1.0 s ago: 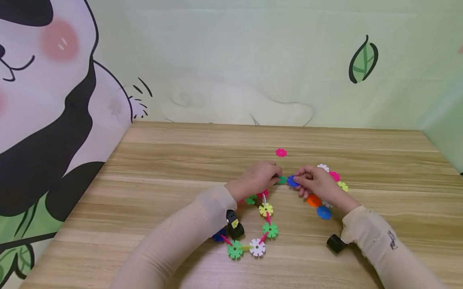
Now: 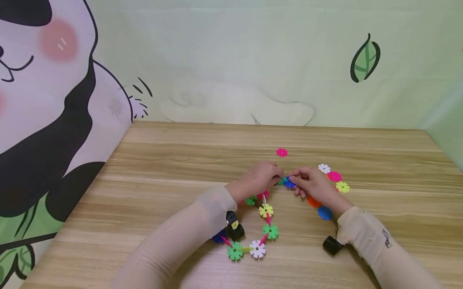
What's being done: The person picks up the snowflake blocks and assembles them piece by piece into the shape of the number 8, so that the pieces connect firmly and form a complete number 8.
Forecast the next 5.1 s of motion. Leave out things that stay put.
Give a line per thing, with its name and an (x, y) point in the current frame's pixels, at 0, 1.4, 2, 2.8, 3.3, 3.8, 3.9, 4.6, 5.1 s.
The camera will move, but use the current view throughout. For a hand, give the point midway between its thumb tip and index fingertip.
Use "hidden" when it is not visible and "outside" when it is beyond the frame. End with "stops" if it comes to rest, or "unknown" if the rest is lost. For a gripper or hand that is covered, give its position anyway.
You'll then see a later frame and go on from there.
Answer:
multicolored snowflake block assembly: (266, 211) (260, 209) (260, 210) (260, 210) (258, 212) (257, 211) (257, 211) (258, 210) (261, 211)
dark blue snowflake block: (289, 183) (282, 178) (282, 179) (282, 180) (281, 179) (281, 177) stops
orange snowflake block: (314, 201) (315, 202) (311, 198) (292, 183) (289, 182) (287, 181) stops
left hand: (275, 178) (277, 177) (278, 177) (277, 177) (277, 176) (276, 176) (276, 175) (260, 196) (256, 198)
right hand: (282, 176) (304, 198) (303, 191) (289, 181) (285, 182) (283, 181) (283, 180) stops

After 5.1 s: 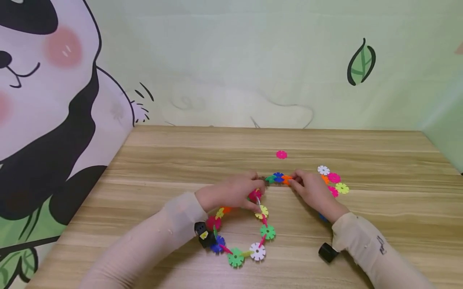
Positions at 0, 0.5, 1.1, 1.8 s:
multicolored snowflake block assembly: (262, 212) (269, 207) stops
dark blue snowflake block: (278, 177) (271, 172) (264, 170) (262, 169)
orange snowflake block: (287, 180) (280, 174) (273, 171) (272, 170)
left hand: (257, 199) (260, 195) (261, 183) (267, 168)
right hand: (282, 178) (275, 174) (271, 170) (280, 160)

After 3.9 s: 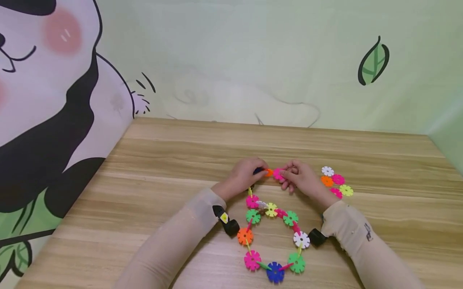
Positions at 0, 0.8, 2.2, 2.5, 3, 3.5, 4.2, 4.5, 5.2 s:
white snowflake block: (328, 171) (328, 171) hidden hidden (327, 170) (320, 167) (292, 175) (285, 177) (283, 177)
left hand: (263, 170) (264, 170) (272, 174) stops
right hand: (275, 170) (274, 169) (300, 164) (310, 166) (318, 169) (313, 167) (288, 175) (281, 177) (279, 178)

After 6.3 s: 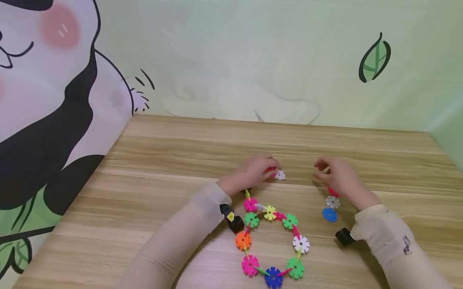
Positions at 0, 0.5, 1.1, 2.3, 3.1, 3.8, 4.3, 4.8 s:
orange snowflake block: hidden (326, 178) (327, 177) (287, 182) (283, 178) (281, 177) stops
right hand: (304, 170) (315, 177) (316, 172) (282, 177) (281, 171) (293, 168) (317, 165) (327, 174)

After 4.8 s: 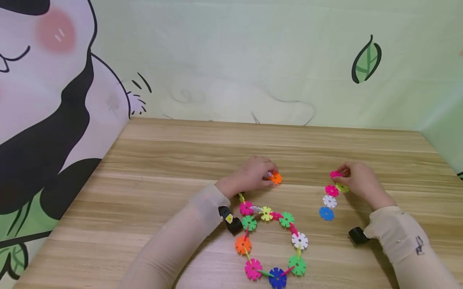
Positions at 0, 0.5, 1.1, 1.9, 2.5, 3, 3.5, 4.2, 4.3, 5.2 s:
orange snowflake block: (276, 179) (275, 179) (275, 176) (274, 176) (274, 174) (273, 173) (270, 172) (267, 174) stops
pink snowflake block: (336, 175) (336, 175) (318, 170) (285, 179) (282, 178) (281, 175) (279, 176) (275, 179) stops
right hand: (324, 173) (326, 171) (311, 170) (281, 178) (275, 180) (273, 178) (274, 178) (282, 180) (286, 181) (317, 196)

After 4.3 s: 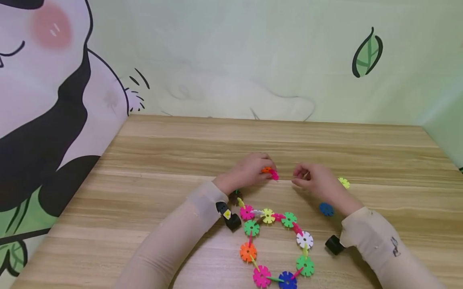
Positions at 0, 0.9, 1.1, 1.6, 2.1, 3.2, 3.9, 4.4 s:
white snowflake block: (330, 196) (330, 196) (328, 196) (330, 197) (332, 198) (284, 181) (279, 179) (278, 179)
right hand: (286, 177) (317, 193) (318, 193) (318, 195) (319, 195) (279, 177) (275, 176) (275, 174)

